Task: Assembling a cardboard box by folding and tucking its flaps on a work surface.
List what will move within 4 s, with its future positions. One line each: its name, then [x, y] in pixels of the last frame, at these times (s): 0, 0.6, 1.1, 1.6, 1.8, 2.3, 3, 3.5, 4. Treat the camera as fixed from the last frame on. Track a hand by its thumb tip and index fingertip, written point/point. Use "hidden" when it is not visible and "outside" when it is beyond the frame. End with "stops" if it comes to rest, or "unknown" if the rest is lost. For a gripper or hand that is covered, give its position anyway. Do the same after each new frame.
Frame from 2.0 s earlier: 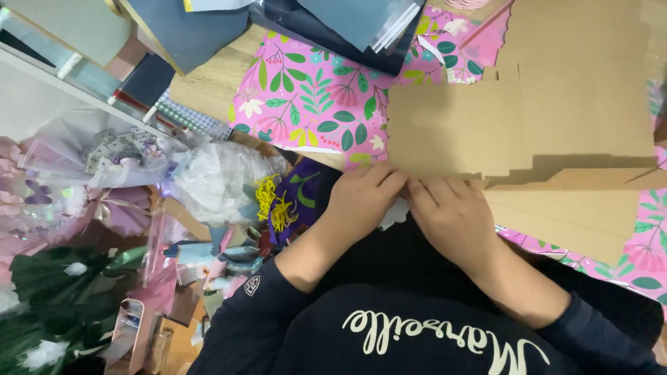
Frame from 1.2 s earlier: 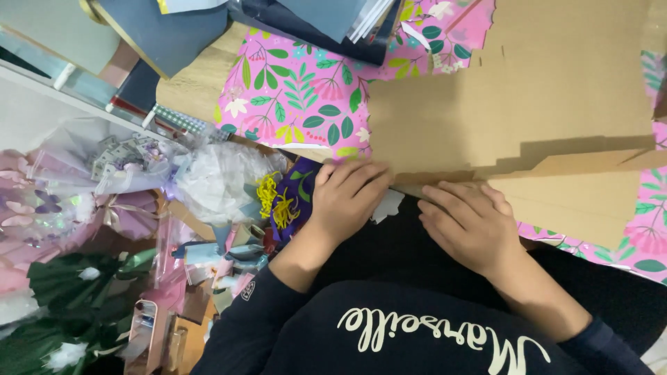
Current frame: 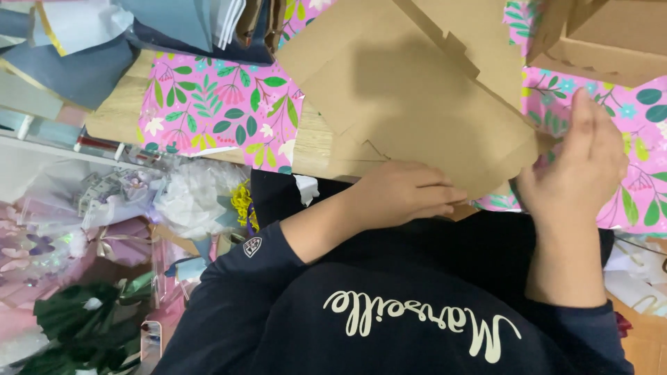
brown die-cut cardboard box blank: [401, 99] [409, 96] [400, 114] [397, 117] [396, 115] [402, 115] [403, 111] stops
left hand: [453, 207]/[463, 195] [465, 187]/[461, 183] [471, 188]/[491, 166] [472, 194]/[491, 169] [470, 193]/[483, 170] [432, 185]/[433, 168] [409, 167]/[411, 158] [411, 169]/[404, 159] [403, 160]/[410, 162]
right hand: [534, 142]/[584, 93] [501, 183]/[493, 189] [506, 175]/[501, 175] [499, 183]/[500, 174] [491, 198]/[498, 173] [452, 192]/[464, 172] [458, 183]/[471, 165] [481, 192]/[486, 174] [469, 182]/[476, 170]

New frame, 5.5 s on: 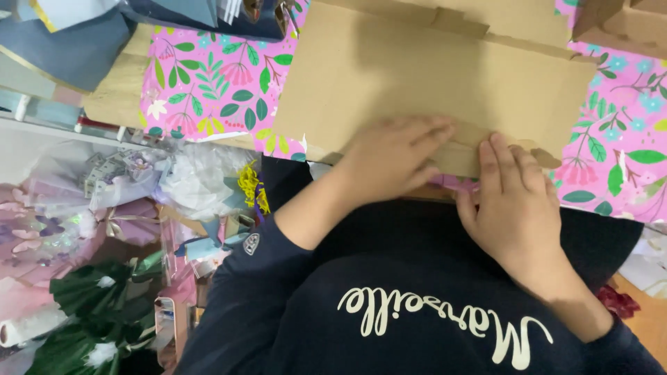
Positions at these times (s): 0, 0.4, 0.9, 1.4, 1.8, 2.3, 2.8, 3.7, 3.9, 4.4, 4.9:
brown die-cut cardboard box blank: [438, 92] [453, 94] [456, 84] [459, 85] [463, 81] [468, 81] [467, 74] [470, 77] [467, 83] [459, 80] [460, 78]
left hand: [439, 170]/[453, 127] [403, 169]/[407, 127] [401, 171]/[407, 128] [390, 166]/[403, 139] [394, 150]/[405, 138] [394, 163]/[401, 149] [411, 151]/[437, 116] [366, 173]/[382, 100] [376, 177]/[383, 126] [387, 121]/[377, 90] [369, 112]/[364, 118]
right hand: [465, 189]/[487, 145] [441, 174]/[454, 139] [435, 158]/[439, 143] [443, 162]/[444, 138] [438, 163]/[447, 138] [445, 144]/[454, 141] [455, 100]/[459, 82] [445, 157]/[461, 129] [404, 178]/[421, 137] [428, 126]/[428, 103] [423, 109]/[423, 119]

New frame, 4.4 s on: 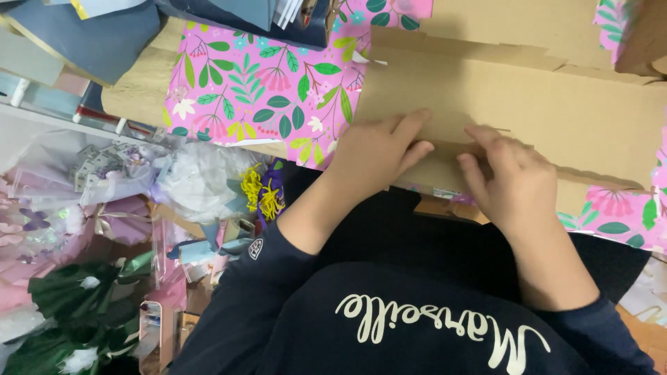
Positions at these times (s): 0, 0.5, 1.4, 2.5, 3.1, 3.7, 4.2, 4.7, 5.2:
brown die-cut cardboard box blank: [509, 110] [508, 109] [497, 105] [520, 108] [529, 162] [555, 178] [556, 171] [555, 167] [569, 164]
left hand: [429, 145]/[421, 113] [408, 133]/[404, 139] [387, 152]/[376, 138] [375, 147]/[373, 127] [445, 180]/[429, 186] [487, 200]/[448, 215] [470, 204]/[443, 210] [462, 199]/[459, 201] [469, 191]/[479, 191]
right hand: [469, 152]/[473, 130] [465, 135]/[464, 144] [409, 150]/[410, 136] [475, 144]/[480, 149] [491, 214]/[474, 219] [489, 221]/[485, 218] [489, 209]/[484, 214] [487, 202]/[477, 214] [498, 191]/[491, 206]

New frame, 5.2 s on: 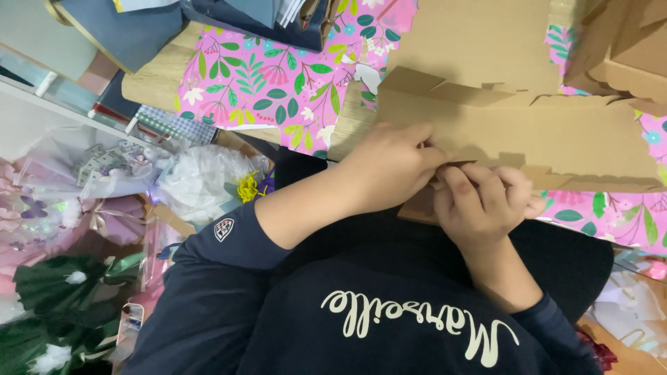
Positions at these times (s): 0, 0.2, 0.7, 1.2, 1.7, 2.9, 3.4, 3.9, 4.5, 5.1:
brown die-cut cardboard box blank: [513, 135] [512, 135] [507, 135] [504, 135] [503, 135] [507, 122] [525, 119] [520, 114] [522, 112] [517, 110]
left hand: [434, 163]/[443, 164] [437, 161]/[441, 157] [427, 165]/[431, 155] [431, 178]/[441, 150] [421, 171]/[439, 144] [428, 141]/[439, 146] [431, 126]/[427, 141] [438, 152]/[428, 130] [436, 136]/[427, 121] [446, 138]/[433, 115]
right hand: [457, 160]/[452, 174] [461, 159]/[448, 167] [450, 156]/[437, 156] [464, 158]/[443, 158] [444, 164]/[463, 152] [472, 152]/[459, 148] [443, 141]/[437, 146] [441, 141]/[448, 150] [459, 121]/[459, 134] [448, 131]/[465, 137]

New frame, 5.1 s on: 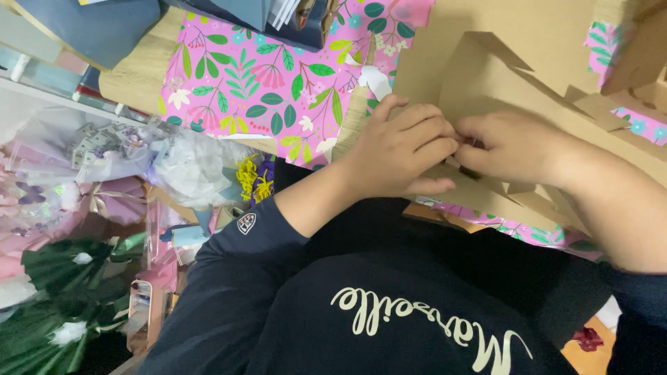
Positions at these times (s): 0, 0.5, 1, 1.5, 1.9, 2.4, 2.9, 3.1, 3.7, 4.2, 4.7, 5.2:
brown die-cut cardboard box blank: [544, 144] [545, 150] [544, 146] [547, 150] [557, 151] [544, 147] [527, 164] [531, 155] [548, 148] [556, 146] [566, 158] [570, 163]
left hand: [460, 174]/[446, 146] [443, 152]/[446, 151] [455, 173]/[451, 150] [449, 172]/[458, 161] [452, 168]/[455, 162] [442, 158]/[433, 152] [437, 146]/[437, 150] [438, 143]/[438, 150] [418, 146]/[436, 143] [435, 47]/[439, 35] [472, 66]/[485, 67] [472, 85]/[477, 84]
right hand: [461, 151]/[480, 159] [462, 146]/[445, 154] [462, 152]/[453, 160] [464, 161]/[468, 168] [453, 157]/[451, 169] [434, 150]/[422, 162] [436, 151]/[421, 157] [434, 148]/[425, 154] [524, 91]/[561, 64] [535, 56]/[537, 66] [525, 55]/[518, 67] [513, 67]/[505, 75]

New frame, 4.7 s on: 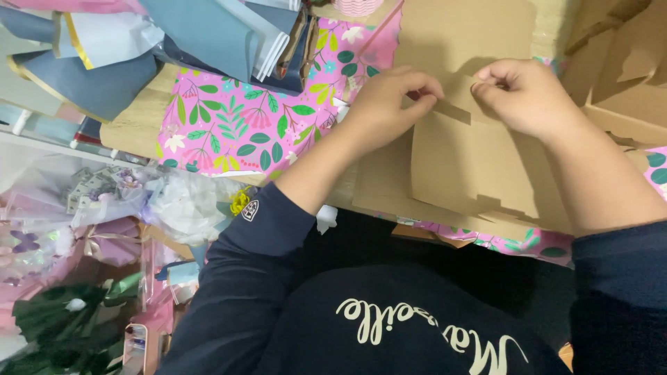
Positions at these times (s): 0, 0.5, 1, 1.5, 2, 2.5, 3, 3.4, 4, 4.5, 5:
brown die-cut cardboard box blank: [521, 172] [527, 176] [527, 176] [512, 180] [513, 179] [511, 179] [516, 188] [517, 198] [499, 224] [472, 235] [463, 228]
left hand: [429, 100]/[440, 100] [434, 114]/[438, 114] [423, 116]/[416, 114] [395, 111]/[382, 114] [415, 109]/[412, 103] [415, 113]/[419, 107] [431, 129]/[443, 120] [432, 129]/[436, 128] [456, 191]/[463, 145] [432, 195]/[399, 213] [434, 191]/[422, 164]
right hand: [477, 86]/[473, 96] [468, 97]/[464, 103] [478, 98]/[466, 101] [480, 130]/[468, 119] [464, 126]/[469, 122] [468, 116]/[470, 103] [454, 116]/[446, 112] [454, 123]/[444, 124] [499, 118]/[503, 136] [459, 165]/[454, 164] [442, 165]/[436, 166]

